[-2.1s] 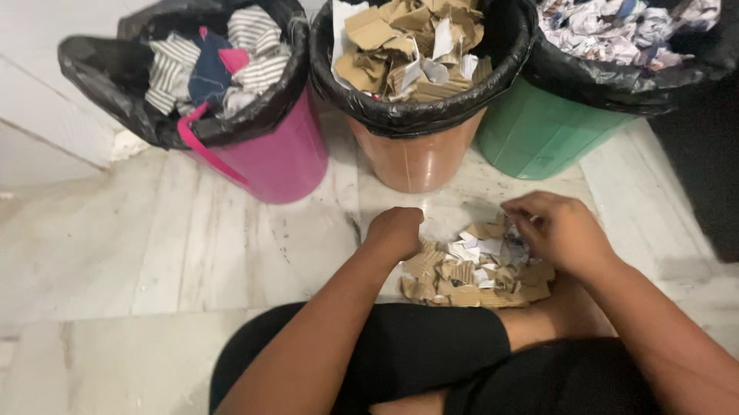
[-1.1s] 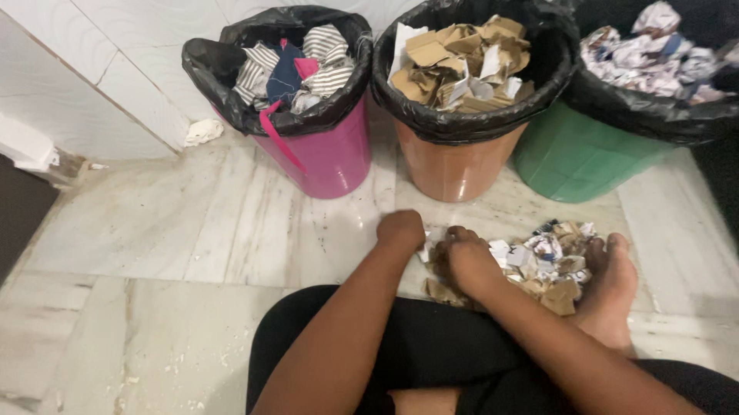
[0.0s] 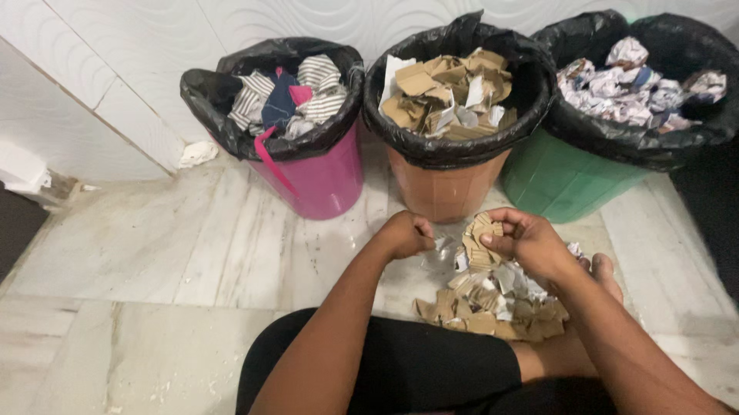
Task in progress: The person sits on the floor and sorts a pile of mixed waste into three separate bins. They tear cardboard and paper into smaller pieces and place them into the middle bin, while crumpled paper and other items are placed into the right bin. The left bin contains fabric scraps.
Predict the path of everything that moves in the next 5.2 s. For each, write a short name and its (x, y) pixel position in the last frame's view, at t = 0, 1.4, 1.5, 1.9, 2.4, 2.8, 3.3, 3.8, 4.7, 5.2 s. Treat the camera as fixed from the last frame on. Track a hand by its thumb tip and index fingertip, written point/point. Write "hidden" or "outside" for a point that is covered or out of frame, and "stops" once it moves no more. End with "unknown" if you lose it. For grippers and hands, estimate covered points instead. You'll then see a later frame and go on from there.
bunch of brown corrugated cardboard pieces: (479, 242) (429, 91) (430, 102) (414, 120) stops
left hand: (431, 246)/(426, 244) (462, 93)/(461, 80) (462, 98)/(450, 80) (468, 267)/(450, 247) (436, 282)/(436, 245) (435, 273)/(437, 250) (435, 266)/(434, 259) (442, 253)/(433, 247) (465, 237)/(469, 244) (460, 227)/(462, 234)
right hand: (481, 239)/(478, 224) (525, 203)/(519, 199) (503, 225)/(498, 222) (474, 324)/(475, 287) (502, 280)/(502, 267) (451, 307)/(457, 289) (456, 305)/(458, 289) (482, 284)/(473, 273) (478, 245)/(482, 224) (470, 255)/(475, 248)

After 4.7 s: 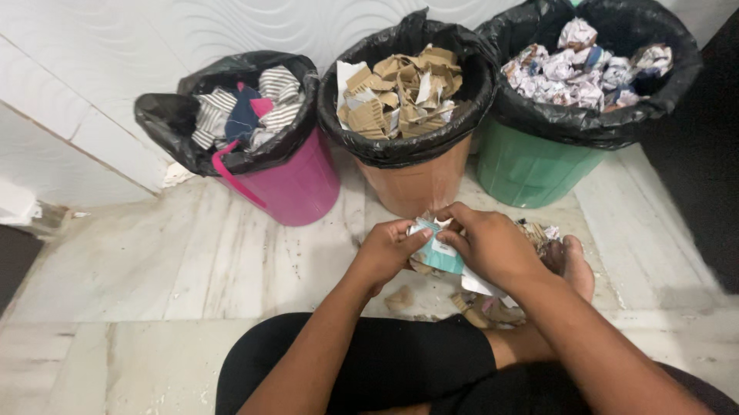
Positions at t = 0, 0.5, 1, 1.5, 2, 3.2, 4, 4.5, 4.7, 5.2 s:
bunch of teal and white carton scraps: (439, 250) (434, 248) (419, 237) (448, 247) (435, 234) (440, 235) (402, 217) (447, 238) (440, 234) (438, 231)
left hand: (428, 230)/(434, 235) (425, 220)/(429, 226) (406, 209)/(414, 221) (442, 232)/(445, 247) (424, 220)/(428, 228) (435, 218)/(444, 228) (405, 204)/(411, 216) (444, 224)/(453, 233) (431, 216)/(442, 227) (422, 207)/(442, 222)
right hand: (439, 236)/(441, 215) (433, 247)/(439, 239) (441, 255)/(422, 235) (442, 246)/(447, 209) (431, 243)/(441, 232) (447, 231)/(457, 227) (429, 259)/(424, 248) (448, 236)/(443, 204) (447, 234)/(449, 227) (442, 230)/(438, 218)

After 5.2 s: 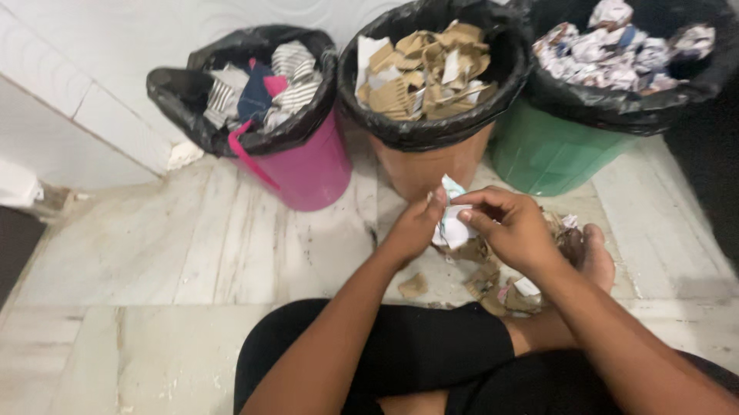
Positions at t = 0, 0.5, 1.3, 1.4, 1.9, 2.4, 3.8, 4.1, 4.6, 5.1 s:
bunch of teal and white carton scraps: (453, 217) (450, 206) (431, 59) stops
dark-faced cardboard scrap: hidden hidden hidden (451, 227) (470, 224) hidden (473, 89) stops
tan corrugated cardboard piece: hidden hidden hidden hidden hidden hidden (445, 225) (456, 207) (464, 74) (446, 78)
small brown cardboard scrap: (412, 285) (412, 285) (412, 285) (412, 285) (412, 285) (412, 285) hidden (421, 264) (437, 232) (447, 132)
left hand: (438, 192)/(457, 207) (408, 176)/(445, 193) (446, 235)/(436, 224) (450, 236)/(444, 224) (458, 231)/(446, 219) (428, 178)/(425, 157) (408, 271)/(407, 267) (419, 261)/(413, 254) (444, 235)/(428, 228) (429, 142)/(438, 149)
right hand: (460, 216)/(455, 203) (466, 206)/(471, 175) (480, 226)/(474, 213) (468, 238)/(459, 213) (481, 226)/(476, 210) (466, 257)/(469, 243) (449, 245)/(434, 228) (451, 219)/(445, 204) (461, 122)/(474, 52) (476, 245)/(471, 233)

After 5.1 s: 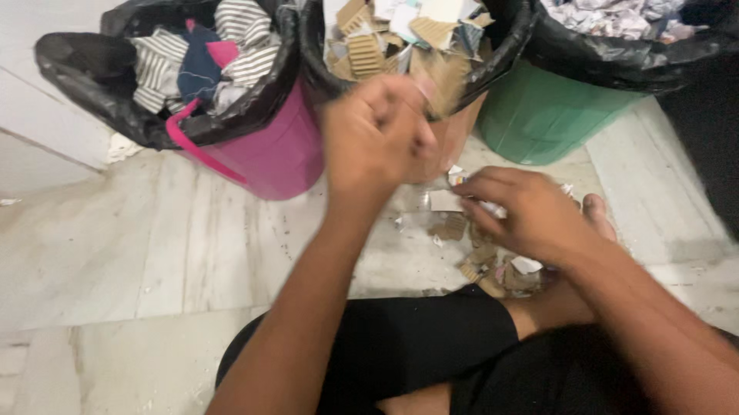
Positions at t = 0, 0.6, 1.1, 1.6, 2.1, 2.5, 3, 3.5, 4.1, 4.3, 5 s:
white-faced brown cardboard piece: hidden hidden (476, 212) (491, 197) (486, 178) (497, 175) (495, 145) (520, 153) (511, 152) (496, 131) (424, 39)
left hand: (416, 97)/(427, 105) (432, 150)/(411, 179) (458, 209)/(449, 176) (480, 208)/(471, 168) (469, 192)/(469, 153) (469, 177)/(478, 162) (484, 170)/(478, 113) (490, 166)/(491, 127) (478, 170)/(480, 138) (458, 144)/(458, 112) (418, 130)/(428, 109)
right hand: (472, 216)/(466, 202) (447, 231)/(446, 223) (474, 197)/(474, 188) (482, 190)/(478, 170) (478, 185)/(474, 163) (485, 186)/(477, 157) (488, 152)/(480, 157) (517, 148)/(502, 153) (504, 148)/(489, 154) (503, 150)/(487, 142) (474, 199)/(466, 171)

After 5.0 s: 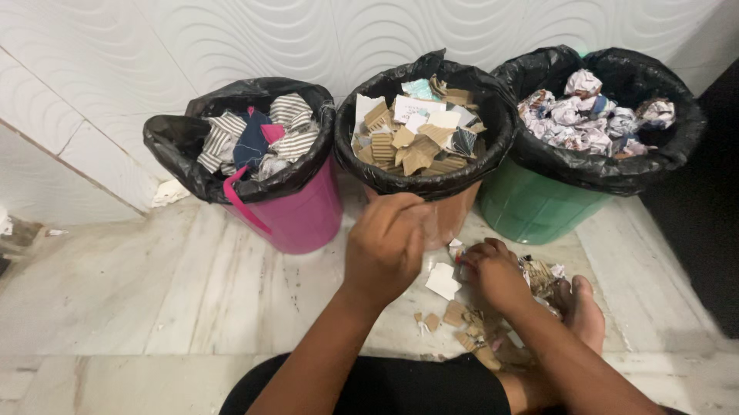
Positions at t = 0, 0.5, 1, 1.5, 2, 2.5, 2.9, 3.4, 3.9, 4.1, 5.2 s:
red, blue and white carton scrap: (460, 258) (462, 255) (456, 143) (439, 130) stops
small white and brown cardboard square: hidden hidden hidden hidden (469, 240) (371, 124) (369, 117) stops
dark striped scrap with loose thread: hidden hidden hidden hidden hidden hidden (501, 253) (401, 143) (411, 148) stops
creased white paper scrap: hidden hidden hidden hidden hidden hidden hidden (469, 264) (464, 270) (469, 265) (492, 233)
left hand: (415, 219)/(422, 205) (431, 239)/(435, 224) (416, 225)/(418, 213) (427, 236)/(430, 224) (468, 252)/(467, 243) (394, 156)/(350, 121) (435, 225)/(429, 206) (403, 153)/(394, 147) (388, 198)/(366, 165) (410, 215)/(401, 187) (473, 268)/(471, 267)
right hand: (468, 277)/(461, 252) (462, 274)/(458, 260) (448, 221)/(449, 171) (521, 275)/(522, 248) (487, 248)/(482, 227) (522, 259)/(517, 243) (515, 249)/(509, 243) (515, 229)/(507, 221) (472, 286)/(460, 260) (476, 276)/(470, 258) (489, 248)/(486, 238)

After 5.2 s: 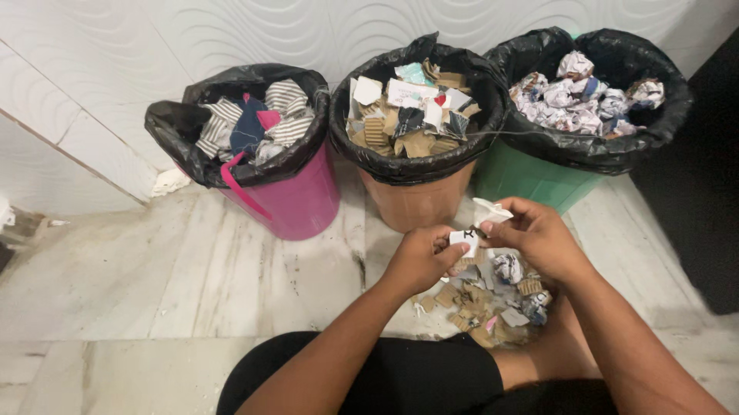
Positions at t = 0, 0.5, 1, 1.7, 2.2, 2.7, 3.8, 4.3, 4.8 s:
white card with black lettering: (463, 243) (393, 108) (405, 132) stops
creased white paper scrap: (491, 212) (479, 216) (612, 155) (614, 124) (614, 124) (614, 124) (614, 124) (614, 124) hidden
flat white paper piece: (438, 264) (438, 264) (438, 264) (438, 264) (438, 264) hidden (461, 234) (494, 210) (629, 98)
small white paper corner: hidden hidden hidden hidden hidden hidden hidden (448, 222) (463, 227)
left hand: (471, 246)/(469, 246) (372, 140)/(380, 105) (364, 179)/(365, 140) (405, 209)/(417, 185) (431, 232)/(447, 218) (434, 249)/(444, 235) (454, 234)/(457, 233) (443, 225)/(446, 228) (456, 233)/(458, 234)
right hand: (488, 227)/(485, 217) (475, 225)/(475, 213) (601, 162)/(618, 144) (714, 108)/(700, 123) (465, 250)/(463, 241) (444, 287)/(436, 267) (473, 235)/(473, 225) (512, 219)/(526, 215) (624, 133)/(632, 106)

